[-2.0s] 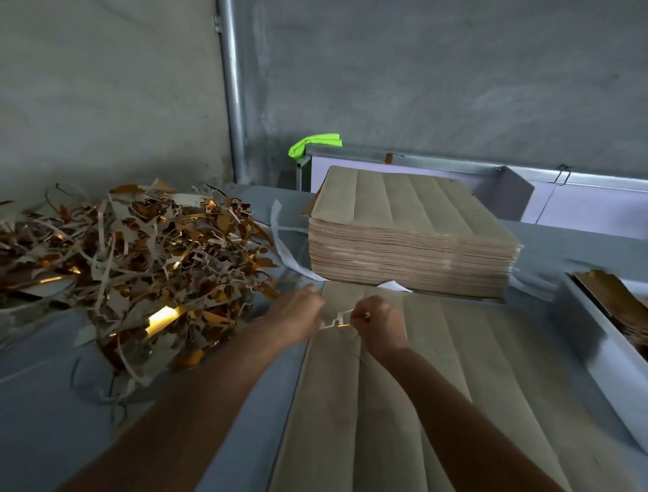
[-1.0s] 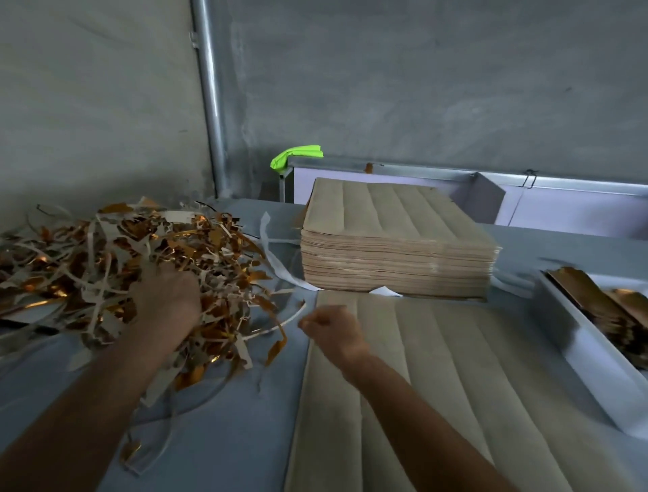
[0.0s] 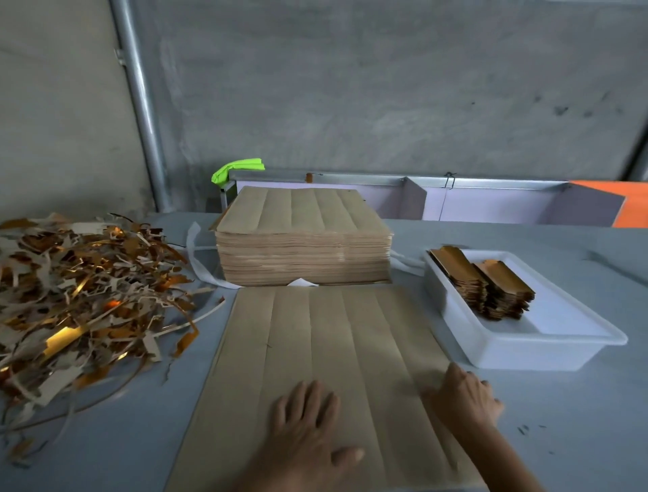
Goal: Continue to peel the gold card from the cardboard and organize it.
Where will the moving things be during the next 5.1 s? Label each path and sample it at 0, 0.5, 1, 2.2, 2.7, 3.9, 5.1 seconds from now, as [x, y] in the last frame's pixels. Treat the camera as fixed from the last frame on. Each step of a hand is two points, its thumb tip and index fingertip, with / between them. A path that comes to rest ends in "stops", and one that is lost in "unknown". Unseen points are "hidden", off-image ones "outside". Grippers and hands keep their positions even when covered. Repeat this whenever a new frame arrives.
left hand: [357, 443]/[337, 382] [361, 427]/[335, 423] [356, 458]/[328, 444] [394, 351]/[387, 365] [386, 364]/[387, 365] [401, 364]/[408, 365] [363, 353]/[372, 359]
right hand: [433, 382]/[447, 374] [430, 362]/[435, 362] [457, 385]/[455, 385] [375, 389]/[364, 393] [372, 378]/[378, 364] [432, 371]/[431, 374] [442, 360]/[441, 357]

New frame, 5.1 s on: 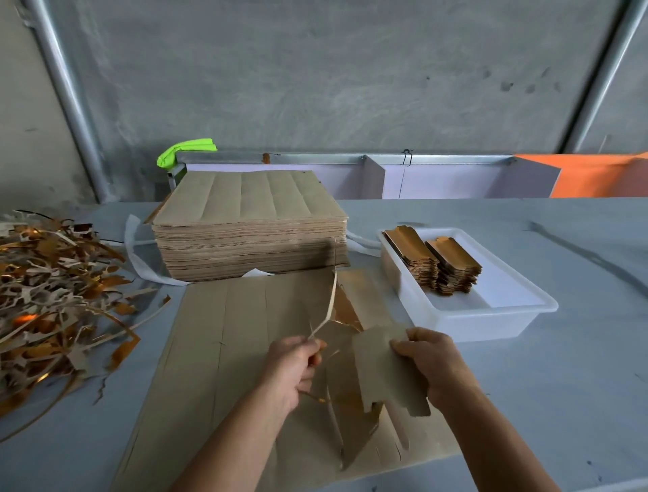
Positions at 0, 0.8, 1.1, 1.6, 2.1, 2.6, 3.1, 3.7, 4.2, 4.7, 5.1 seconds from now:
die-cut cardboard sheet with gold underside: [268, 360] [264, 357] [259, 356] [267, 355] [274, 349] [252, 353] [262, 356] [271, 344] [268, 345] [273, 338] [269, 335]
bunch of peeled gold cards with brown backs: [388, 370] [333, 309] [343, 295] [364, 334] [370, 326] [369, 316] [316, 336] [351, 292] [324, 297] [306, 252] [327, 247]
left hand: [316, 346]/[324, 351] [323, 320]/[327, 332] [309, 320]/[312, 335] [345, 325]/[346, 334] [347, 327]/[353, 330] [297, 319]/[299, 317] [300, 284]/[293, 293] [280, 285]/[285, 289] [293, 286]/[297, 291] [299, 276]/[315, 277] [275, 272]/[287, 283]
right hand: [393, 344]/[391, 341] [328, 330]/[330, 305] [348, 301]/[345, 302] [351, 321]/[342, 313] [359, 308]/[353, 312] [366, 315]/[372, 313] [317, 320]/[320, 313] [362, 285]/[359, 260] [320, 287]/[313, 280] [298, 276]/[298, 258] [333, 255]/[327, 247]

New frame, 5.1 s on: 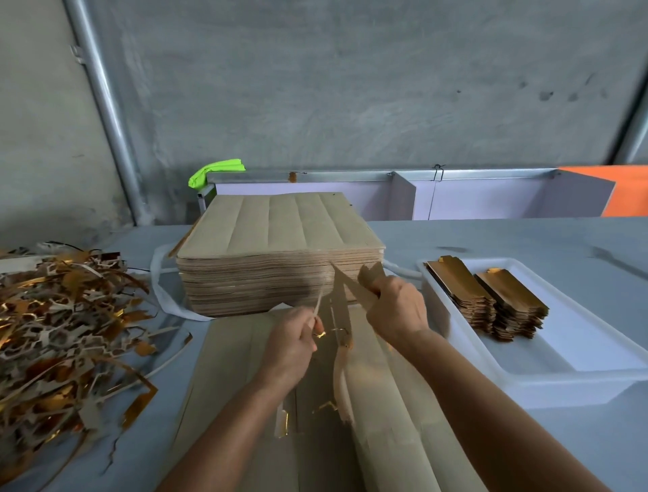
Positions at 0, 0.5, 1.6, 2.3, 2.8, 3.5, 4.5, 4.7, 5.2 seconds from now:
die-cut cardboard sheet with gold underside: [299, 396] [303, 388] [298, 386] [294, 383] [292, 384] [300, 388] [306, 418] [298, 425] [301, 425]
bunch of peeled gold cards with brown backs: [364, 287] [366, 295] [384, 305] [380, 317] [360, 316] [425, 293] [448, 385] [450, 392] [461, 401]
left hand: [305, 317]/[319, 330] [337, 311]/[322, 342] [303, 323]/[307, 328] [259, 324]/[267, 327] [357, 353]/[341, 322] [328, 387]/[336, 367] [383, 428]/[366, 417] [364, 429]/[357, 437] [446, 453]/[414, 428]
right hand: [372, 297]/[365, 287] [363, 280]/[362, 290] [389, 286]/[386, 292] [375, 307]/[379, 306] [370, 309]/[367, 317] [440, 290]/[444, 277] [465, 377]/[451, 375] [461, 378]/[447, 367] [473, 386]/[459, 373]

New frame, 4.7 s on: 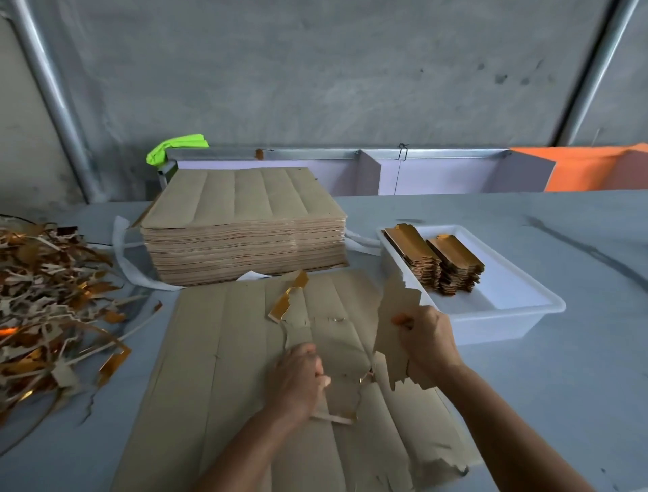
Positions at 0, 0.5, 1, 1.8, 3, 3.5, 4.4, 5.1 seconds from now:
die-cut cardboard sheet with gold underside: [268, 370] [271, 370] [267, 370] [265, 370] [254, 374] [254, 374] [250, 380] [256, 383]
bunch of peeled gold cards with brown backs: [399, 333] [407, 340] [387, 334] [399, 313] [386, 359] [386, 366] [404, 363] [446, 341]
left hand: [326, 370]/[320, 376] [394, 380]/[369, 365] [328, 356]/[328, 367] [325, 370]/[330, 374] [297, 358]/[302, 366] [299, 359]/[302, 368] [311, 365]/[309, 381] [279, 358]/[288, 359]
right hand: [408, 321]/[397, 313] [417, 326]/[407, 318] [385, 315]/[375, 314] [406, 296]/[416, 288] [377, 339]/[363, 313] [364, 353]/[352, 305] [416, 339]/[417, 344] [481, 324]/[479, 294]

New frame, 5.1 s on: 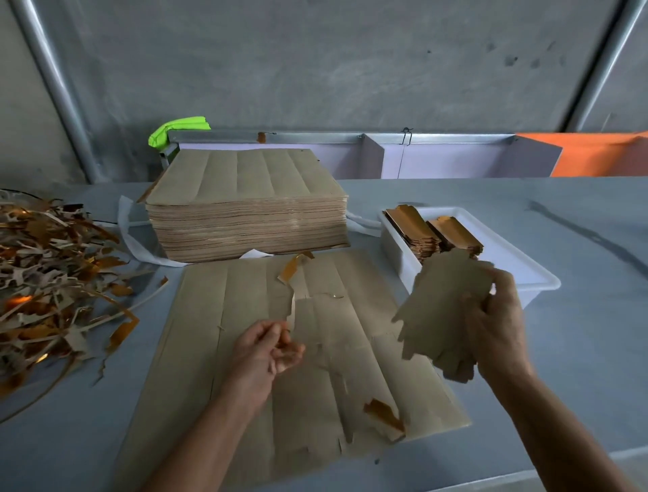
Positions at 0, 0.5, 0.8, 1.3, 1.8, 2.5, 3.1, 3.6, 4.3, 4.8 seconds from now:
die-cut cardboard sheet with gold underside: [258, 350] [250, 359] [257, 353] [254, 356] [244, 355] [233, 356] [231, 353] [232, 353] [236, 343] [239, 342]
bunch of peeled gold cards with brown backs: [441, 312] [358, 348] [349, 358] [336, 364] [323, 376] [350, 344] [374, 310] [306, 325] [316, 309] [308, 305]
left hand: [280, 328]/[289, 329] [307, 341]/[275, 354] [310, 396]/[295, 366] [277, 357]/[269, 362] [280, 370]/[269, 371] [272, 354]/[261, 373] [265, 350]/[271, 363] [273, 352]/[273, 367] [249, 350]/[256, 364] [305, 355]/[287, 328]
right hand: [476, 296]/[475, 269] [353, 319]/[349, 328] [314, 342]/[321, 350] [311, 337]/[316, 347] [297, 353]/[304, 346] [359, 326]/[359, 327] [389, 284]/[382, 258] [298, 318]/[290, 309] [318, 297]/[318, 296] [308, 295]/[309, 293]

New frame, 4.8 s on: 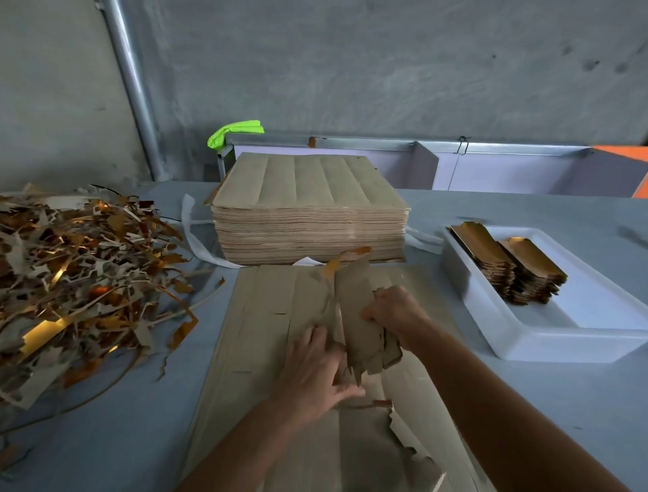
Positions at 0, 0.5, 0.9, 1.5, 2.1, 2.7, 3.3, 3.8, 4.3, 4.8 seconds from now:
die-cut cardboard sheet with gold underside: [294, 355] [294, 354] [292, 354] [306, 340] [318, 335] [306, 334] [312, 330] [287, 325] [303, 347] [295, 337]
bunch of peeled gold cards with brown backs: [367, 325] [390, 319] [385, 324] [395, 323] [390, 300] [405, 302] [402, 294] [419, 303] [366, 330] [371, 307]
left hand: [363, 379]/[343, 346] [298, 328]/[306, 350] [336, 320]/[314, 283] [336, 288]/[338, 285] [343, 279]/[339, 278] [327, 283]/[320, 282] [369, 247]/[370, 253] [282, 224]/[287, 232] [347, 251]/[356, 244] [310, 238]/[307, 251]
right hand: [368, 313]/[368, 311] [410, 301]/[407, 305] [395, 303]/[390, 309] [393, 303]/[396, 311] [393, 268]/[385, 276] [411, 278]/[408, 279] [392, 283]/[388, 284] [422, 276]/[414, 269] [352, 271]/[365, 301] [380, 280]/[376, 286]

